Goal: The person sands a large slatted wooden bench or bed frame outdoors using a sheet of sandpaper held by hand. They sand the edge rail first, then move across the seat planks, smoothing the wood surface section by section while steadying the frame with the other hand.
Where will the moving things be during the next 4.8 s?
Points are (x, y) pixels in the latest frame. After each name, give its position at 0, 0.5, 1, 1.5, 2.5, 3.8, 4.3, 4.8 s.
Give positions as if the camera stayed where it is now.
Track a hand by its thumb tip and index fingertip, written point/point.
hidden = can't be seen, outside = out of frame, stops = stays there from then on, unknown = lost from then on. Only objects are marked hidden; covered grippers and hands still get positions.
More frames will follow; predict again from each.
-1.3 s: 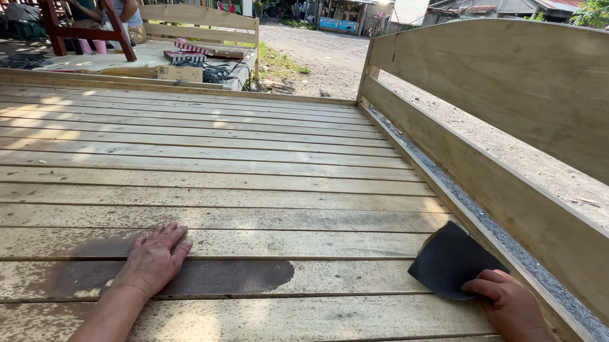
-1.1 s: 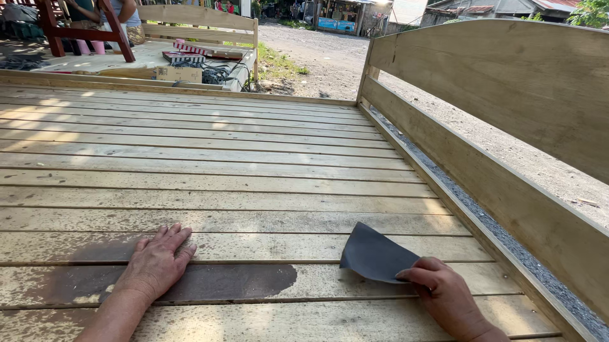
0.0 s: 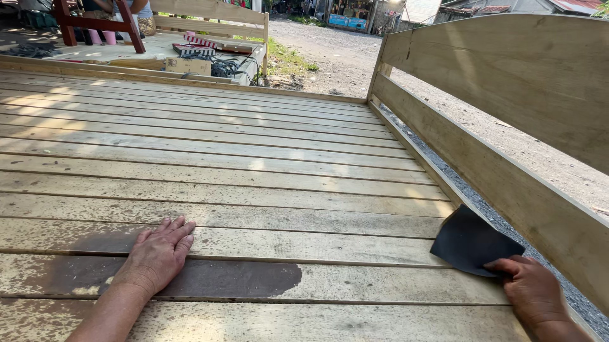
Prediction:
dark gray sandpaper sheet: (473, 243) (326, 232) (411, 214) (433, 215) (249, 200) (440, 218) (269, 212) (306, 220)
right hand: (500, 276)/(483, 265) (353, 269)/(340, 261) (436, 242)/(423, 234) (458, 244)/(443, 236) (256, 231)/(253, 234) (424, 225)/(434, 218) (250, 234)/(251, 220) (284, 240)/(285, 219)

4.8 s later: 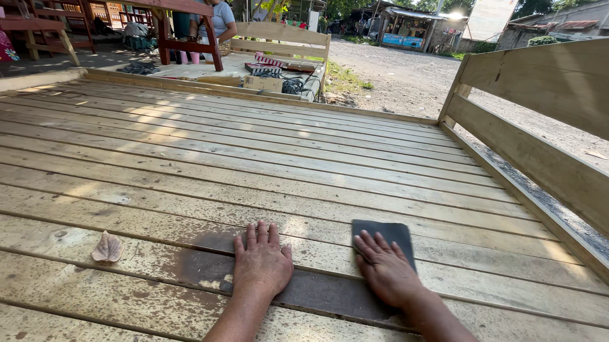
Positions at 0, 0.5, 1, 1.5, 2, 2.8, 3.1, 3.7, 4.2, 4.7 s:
dark gray sandpaper sheet: (383, 242) (522, 277) (455, 253) (292, 249) (359, 247) (416, 292) outside outside (603, 336) (601, 331)
left hand: (286, 245)/(270, 223) (228, 232)/(198, 217) (240, 242)/(226, 219) (222, 236)/(198, 218) (227, 236)/(204, 219) (228, 237)/(213, 218) (230, 244)/(215, 221) (294, 266)/(276, 237) (410, 293)/(384, 257) (407, 291)/(380, 254)
right hand: (361, 260)/(360, 238) (477, 274)/(487, 253) (424, 266)/(441, 239) (275, 277)/(276, 251) (332, 266)/(335, 242) (397, 323)/(392, 294) outside/(576, 324) outside/(589, 334) outside/(569, 327) outside/(563, 321)

